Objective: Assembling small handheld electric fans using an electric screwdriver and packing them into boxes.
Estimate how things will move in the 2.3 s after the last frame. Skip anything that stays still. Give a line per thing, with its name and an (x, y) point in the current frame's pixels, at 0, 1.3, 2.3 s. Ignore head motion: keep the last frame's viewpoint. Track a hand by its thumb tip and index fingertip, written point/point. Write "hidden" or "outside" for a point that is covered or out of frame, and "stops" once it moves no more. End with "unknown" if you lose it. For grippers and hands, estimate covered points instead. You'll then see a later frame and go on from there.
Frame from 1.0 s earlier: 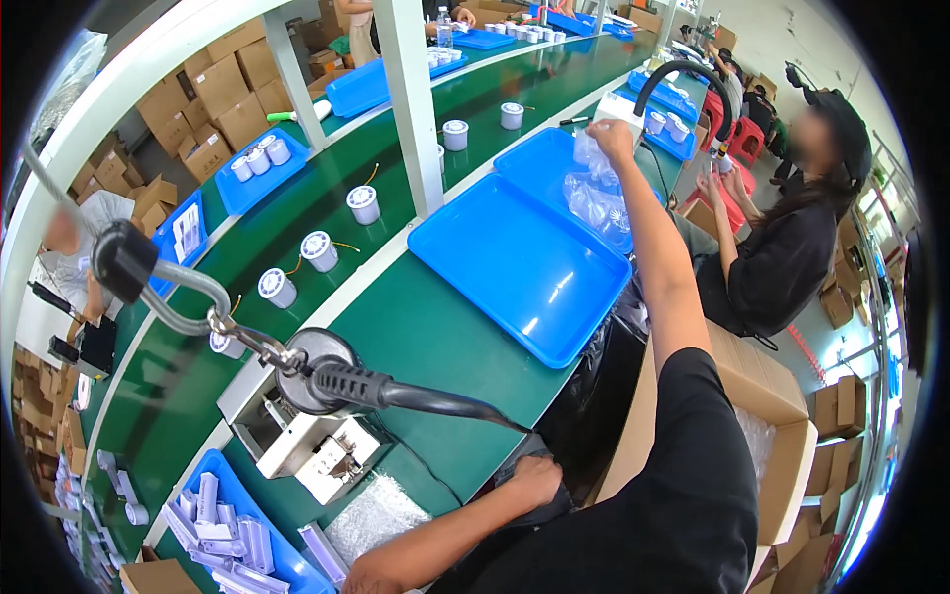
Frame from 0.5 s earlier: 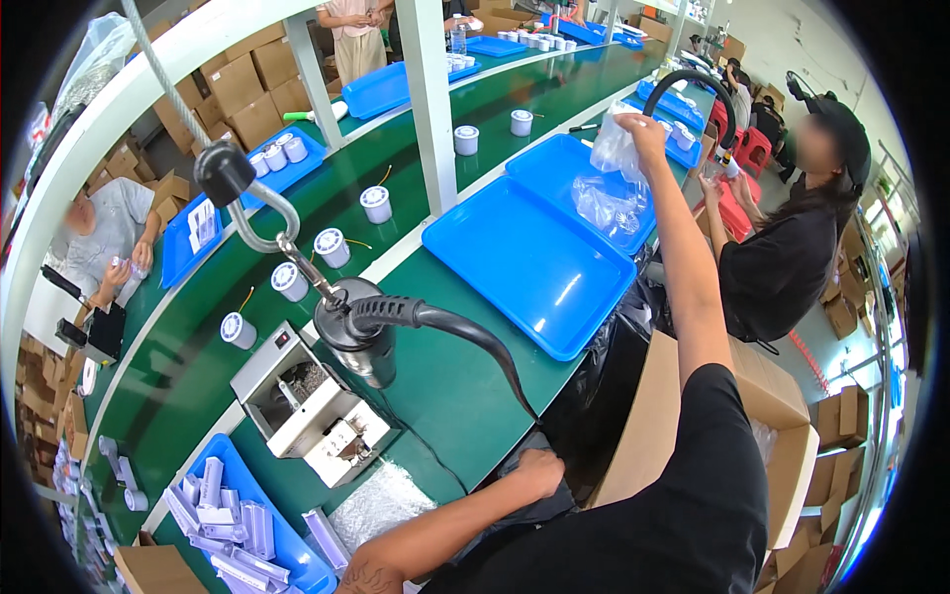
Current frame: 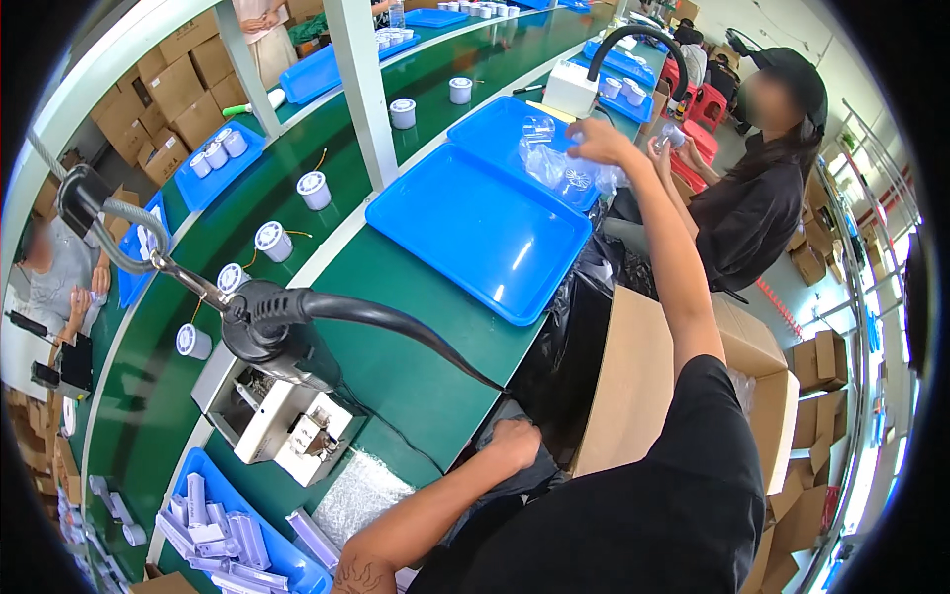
clear plastic bag: (591, 165) (567, 150) hidden
left hand: (533, 453)/(525, 441) (531, 444)/(527, 438) (557, 437)/(561, 426)
right hand: (576, 142)/(571, 131) (547, 132)/(563, 126) (560, 121)/(561, 111)

